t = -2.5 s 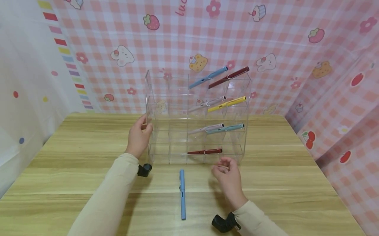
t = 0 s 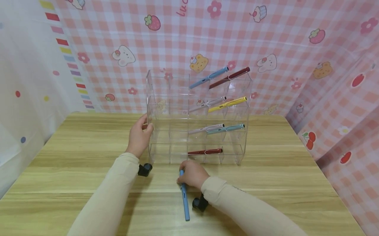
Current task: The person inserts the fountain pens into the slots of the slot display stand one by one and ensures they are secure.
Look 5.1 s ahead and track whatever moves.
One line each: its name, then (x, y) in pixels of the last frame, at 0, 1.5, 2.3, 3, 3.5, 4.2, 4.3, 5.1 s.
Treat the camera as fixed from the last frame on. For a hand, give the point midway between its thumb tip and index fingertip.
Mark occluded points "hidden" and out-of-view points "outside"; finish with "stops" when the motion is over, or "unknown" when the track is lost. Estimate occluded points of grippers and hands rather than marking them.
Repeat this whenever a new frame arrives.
blue fountain pen: (185, 195) (194, 190) (221, 170) (238, 150) (242, 144) (230, 146) (228, 147) (225, 150)
right hand: (179, 175) (192, 164) (227, 149) (248, 137) (253, 135) (243, 141) (241, 141) (234, 145)

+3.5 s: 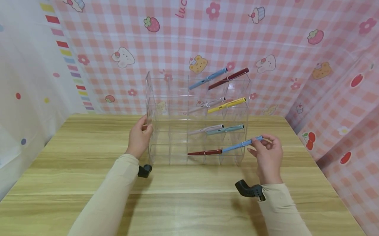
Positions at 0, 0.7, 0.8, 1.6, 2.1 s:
blue fountain pen: (242, 145) (230, 147) (228, 147) (224, 151) (224, 152)
right hand: (252, 136) (242, 141) (240, 142) (233, 146) (232, 148)

